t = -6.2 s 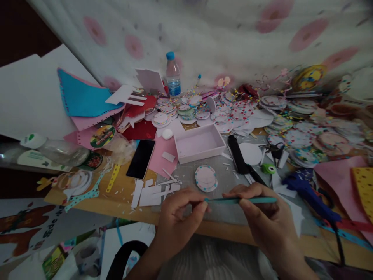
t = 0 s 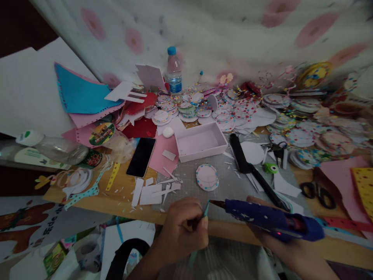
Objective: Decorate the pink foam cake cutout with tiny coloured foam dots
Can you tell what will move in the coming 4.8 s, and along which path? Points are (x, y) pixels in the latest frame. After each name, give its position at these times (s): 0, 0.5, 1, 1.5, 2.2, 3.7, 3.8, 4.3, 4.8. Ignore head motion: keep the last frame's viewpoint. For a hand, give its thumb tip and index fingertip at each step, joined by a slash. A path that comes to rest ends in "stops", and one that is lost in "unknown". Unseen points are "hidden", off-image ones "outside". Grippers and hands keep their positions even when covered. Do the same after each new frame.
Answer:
teal tweezers: (204, 218) (201, 232) (210, 229) (224, 224) (242, 208) (238, 203) (239, 204) (266, 207) (261, 165)
left hand: (204, 217)/(191, 232) (203, 216)/(193, 231) (211, 206)/(215, 225) (219, 200)/(214, 213) (203, 191)/(205, 180) (204, 189)/(206, 180) (204, 189)/(206, 180) (184, 175)/(183, 167) (186, 166)/(191, 166)

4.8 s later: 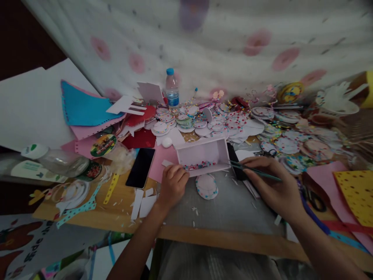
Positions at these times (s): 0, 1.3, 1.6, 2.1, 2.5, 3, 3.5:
teal tweezers: (255, 171) (223, 161) (221, 158) (214, 143) (217, 143) (221, 146) (220, 148)
left hand: (186, 175)/(191, 175) (187, 175)/(192, 174) (186, 175)/(192, 174) (188, 159)/(189, 159) (195, 150)/(195, 150) (195, 152)/(198, 154) (198, 154)/(200, 155)
right hand: (245, 172)/(247, 169) (219, 159)/(218, 162) (215, 158)/(220, 159) (211, 142)/(218, 142) (213, 143)/(221, 145) (218, 145)/(227, 146) (217, 147)/(225, 148)

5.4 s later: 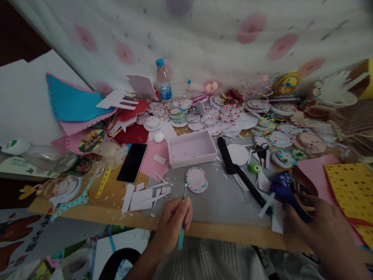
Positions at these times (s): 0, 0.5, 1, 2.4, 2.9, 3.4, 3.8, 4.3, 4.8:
teal tweezers: (183, 218) (179, 217) (186, 215) (190, 218) (184, 229) (200, 238) (216, 231) (215, 216) (227, 208)
blue hot glue gun: (288, 198) (280, 206) (267, 219) (255, 216) (291, 190) (295, 198) stops
left hand: (189, 197)/(186, 223) (185, 199)/(181, 225) (193, 205)/(185, 234) (195, 212)/(185, 239) (191, 209)/(187, 239) (204, 209)/(212, 237) (216, 207)/(214, 224) (211, 193)/(211, 209) (195, 192)/(202, 201)

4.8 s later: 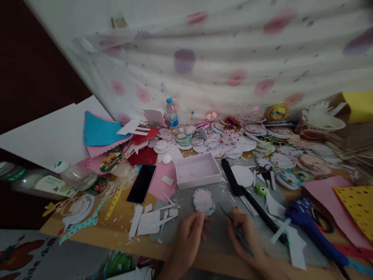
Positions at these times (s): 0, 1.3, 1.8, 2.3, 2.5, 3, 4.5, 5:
teal tweezers: (237, 231) (240, 227) (238, 225) (237, 225) (237, 224) (239, 225) (241, 228) (267, 241)
left hand: (203, 212)/(211, 224) (205, 213)/(205, 209) (207, 214)/(207, 214) (208, 213)/(208, 214) (207, 213)/(207, 214) (207, 213)/(207, 215) (187, 212)/(190, 215) (161, 219)/(168, 232)
right hand: (231, 218)/(234, 228) (229, 213)/(236, 222) (227, 213)/(235, 221) (225, 214)/(234, 220) (226, 214)/(234, 220) (227, 214)/(235, 220) (231, 216)/(241, 225) (249, 222)/(255, 216)

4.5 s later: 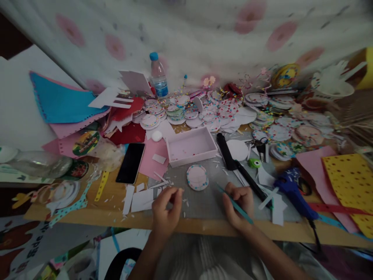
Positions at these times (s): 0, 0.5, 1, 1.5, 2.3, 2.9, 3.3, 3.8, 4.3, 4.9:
teal tweezers: (234, 204) (259, 214) (256, 204) (241, 198) (225, 211) (225, 196) (229, 188) (248, 182) (224, 191) (241, 189)
left hand: (179, 192)/(183, 194) (152, 202)/(160, 214) (191, 220)/(198, 221) (190, 208)/(196, 215) (194, 192)/(195, 191) (195, 192)/(196, 192) (194, 192)/(197, 192) (195, 193)/(196, 193) (194, 200)/(195, 190) (167, 194)/(171, 203)
right hand: (225, 193)/(234, 200) (242, 197)/(251, 193) (240, 194)/(239, 191) (231, 193)/(225, 188) (222, 206)/(212, 201) (218, 194)/(213, 193) (218, 186)/(219, 186) (234, 179)/(236, 178) (224, 189)/(221, 189) (233, 188)/(232, 184)

